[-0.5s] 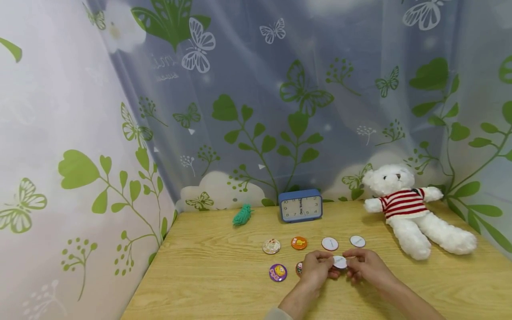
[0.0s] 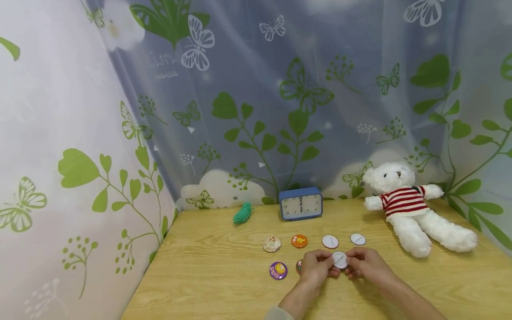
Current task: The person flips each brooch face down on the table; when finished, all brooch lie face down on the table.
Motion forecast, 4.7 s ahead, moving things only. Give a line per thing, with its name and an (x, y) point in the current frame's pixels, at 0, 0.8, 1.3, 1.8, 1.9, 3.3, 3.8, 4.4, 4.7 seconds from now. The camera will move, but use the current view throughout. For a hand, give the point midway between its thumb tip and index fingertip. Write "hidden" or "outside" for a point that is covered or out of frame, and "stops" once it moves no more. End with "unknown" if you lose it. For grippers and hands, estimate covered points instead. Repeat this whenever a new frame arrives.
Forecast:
round brooch with white back and dark rim: (339, 260) (341, 264) (342, 264) (341, 263) (341, 263) (343, 269) hidden hidden hidden
left hand: (331, 251) (333, 256) (334, 255) (334, 256) (334, 256) (314, 245) (295, 245) (294, 249) (293, 249)
right hand: (340, 254) (342, 257) (344, 255) (344, 251) (344, 250) (329, 243) (317, 246) (311, 245) (310, 244)

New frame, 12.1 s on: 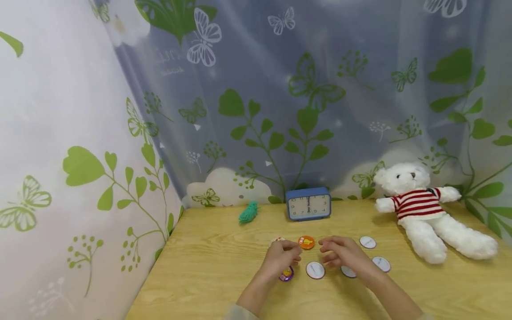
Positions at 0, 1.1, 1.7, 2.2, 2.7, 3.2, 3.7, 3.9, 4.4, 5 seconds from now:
left hand: (300, 244) (300, 233) (299, 236) (299, 233) (302, 229) (302, 228) (302, 230) (302, 230) (301, 233) (302, 239)

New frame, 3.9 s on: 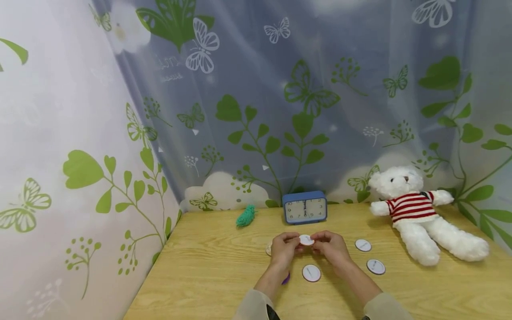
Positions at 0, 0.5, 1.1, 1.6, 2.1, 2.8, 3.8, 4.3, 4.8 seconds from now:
left hand: (298, 233) (297, 236) (299, 242) (298, 241) (297, 241) (286, 233) (260, 238) (264, 240) (266, 241)
right hand: (310, 238) (309, 237) (310, 238) (310, 237) (311, 238) (302, 231) (283, 239) stops

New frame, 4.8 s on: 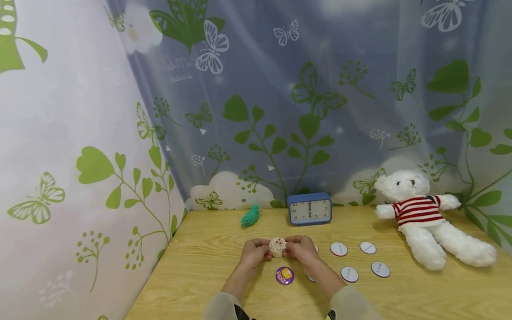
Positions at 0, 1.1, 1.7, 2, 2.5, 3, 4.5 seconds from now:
left hand: (271, 241) (271, 236) (270, 235) (270, 238) (269, 241) (269, 245) (269, 255)

